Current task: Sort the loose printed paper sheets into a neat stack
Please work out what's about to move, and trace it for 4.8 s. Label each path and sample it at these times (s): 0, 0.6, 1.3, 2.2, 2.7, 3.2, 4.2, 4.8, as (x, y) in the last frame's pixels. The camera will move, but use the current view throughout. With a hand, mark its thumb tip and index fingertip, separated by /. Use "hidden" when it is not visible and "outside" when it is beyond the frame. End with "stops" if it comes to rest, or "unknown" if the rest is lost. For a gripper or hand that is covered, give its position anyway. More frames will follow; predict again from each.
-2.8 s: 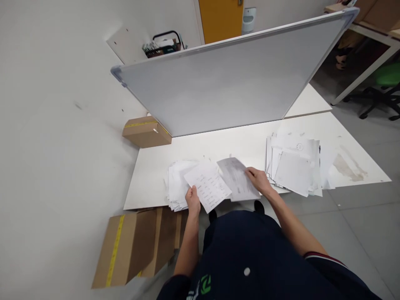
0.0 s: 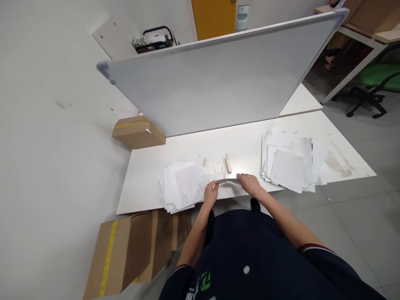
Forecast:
printed sheet with tables: (226, 181) (245, 188) (246, 185) (295, 165) stops
printed text sheet: (191, 181) (191, 181) (191, 181) (191, 181) (192, 182) (196, 183) (221, 189) (220, 189)
left hand: (218, 183)/(219, 182) (223, 181)/(223, 176) (226, 180)/(229, 169) (199, 192)/(191, 187) (192, 191)/(183, 192) (191, 188)/(192, 191) (206, 190)/(207, 192) (210, 193)/(209, 197)
right hand: (241, 179)/(239, 180) (250, 188)/(249, 188) (250, 186)/(249, 185) (304, 166)/(314, 164) (229, 191)/(227, 185) (225, 192)/(223, 190) (227, 180)/(232, 184) (227, 183)/(230, 186)

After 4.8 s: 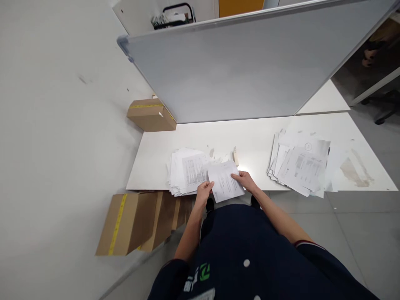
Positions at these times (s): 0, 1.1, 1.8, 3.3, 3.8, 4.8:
printed text sheet: (225, 180) (226, 176) (227, 177) (229, 177) (229, 177) (242, 180)
printed sheet with tables: (196, 170) (196, 172) (199, 172) (196, 171) (196, 172) (225, 176)
left hand: (214, 182)/(213, 187) (195, 183)/(186, 185) (189, 182)/(189, 182) (187, 181)/(186, 182) (184, 179)/(184, 181) (211, 181)/(208, 187)
right hand: (233, 176)/(235, 179) (235, 175)/(237, 179) (236, 176)/(237, 180) (237, 176)/(238, 180) (237, 177)/(237, 179) (240, 171)/(235, 173)

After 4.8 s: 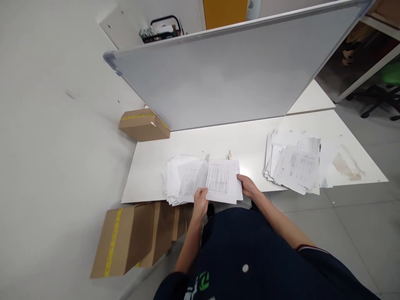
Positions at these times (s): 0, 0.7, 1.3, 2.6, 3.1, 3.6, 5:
printed sheet with tables: (222, 181) (223, 176) (227, 178) (229, 181) (238, 186) (247, 186) (288, 167)
left hand: (208, 187)/(205, 194) (213, 177)/(213, 173) (217, 180)/(218, 177) (221, 183)/(220, 182) (227, 185)/(227, 186) (232, 186)/(234, 187) (216, 191)/(217, 184)
right hand: (237, 175)/(232, 176) (233, 179)/(231, 176) (236, 178)/(234, 177) (244, 181)/(239, 181) (244, 186)/(242, 186) (252, 188)/(251, 187) (294, 173)/(297, 171)

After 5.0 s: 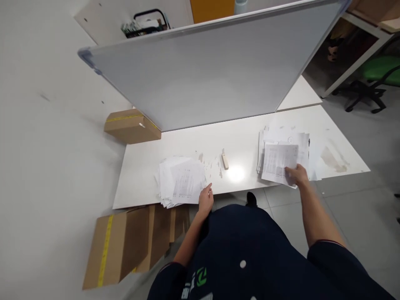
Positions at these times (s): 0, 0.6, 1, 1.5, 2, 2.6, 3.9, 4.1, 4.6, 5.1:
printed form sheet: (187, 183) (187, 183) (186, 185) (189, 180) (220, 178) (223, 179) hidden hidden hidden hidden
densely printed sheet: hidden hidden hidden hidden (189, 179) (192, 178) (216, 177) stops
left hand: (210, 191)/(212, 184) (184, 194)/(171, 194) (174, 197)/(170, 195) (175, 194)/(176, 198) (192, 193)/(190, 192) (184, 186)/(182, 187) (205, 181)/(205, 180) (208, 180)/(206, 175) (206, 177)/(207, 176) (209, 178)/(209, 176)
right hand: (285, 168)/(288, 166) (248, 173)/(248, 168) (230, 188)/(227, 183) (217, 188)/(216, 189) (226, 181)/(225, 179) (230, 181)/(228, 179) (228, 173)/(223, 174) (225, 179)/(222, 174) (225, 184)/(220, 181) (227, 179)/(223, 176)

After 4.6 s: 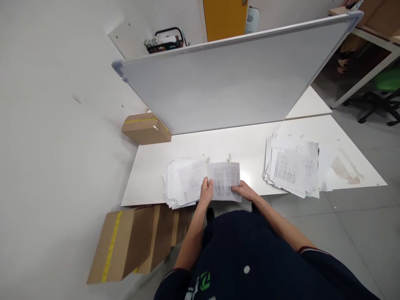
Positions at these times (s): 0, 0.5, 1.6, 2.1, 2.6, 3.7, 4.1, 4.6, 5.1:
densely printed sheet: (224, 181) (225, 179) (227, 184) (229, 182) (248, 192) (248, 185) (274, 173) (297, 172) (297, 172)
left hand: (213, 179)/(214, 179) (216, 181)/(216, 178) (219, 187)/(212, 176) (219, 185)/(221, 183) (219, 183)/(220, 180) (229, 182)/(233, 172) (211, 192)/(212, 185) (207, 194)/(202, 183) (199, 187)/(201, 193)
right hand: (232, 188)/(226, 184) (234, 183)/(230, 180) (243, 183)/(240, 184) (245, 182)/(241, 182) (254, 194)/(253, 193) (253, 187)/(252, 186) (281, 178)/(281, 177) (266, 174)/(268, 170) (236, 190)/(234, 186)

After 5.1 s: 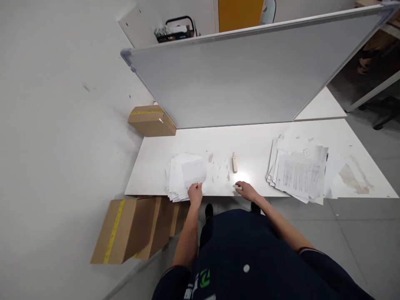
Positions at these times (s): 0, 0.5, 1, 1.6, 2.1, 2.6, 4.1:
faintly printed sheet: (194, 172) (194, 171) (222, 178) (228, 185) (236, 176) (239, 179) hidden
blank white sheet: hidden hidden (187, 175) (187, 175) (202, 177) (220, 182) (227, 176)
left hand: (201, 183)/(202, 189) (200, 179)/(196, 186) (227, 195)/(222, 190) (212, 178)/(212, 180) (189, 174)/(187, 176) (205, 176)/(202, 183) (217, 177)/(216, 180)
right hand: (237, 189)/(235, 185) (219, 185)/(218, 187) (228, 177)/(227, 175) (236, 181)/(232, 178) (247, 171)/(242, 171) (235, 176)/(230, 177) (236, 179)/(232, 177)

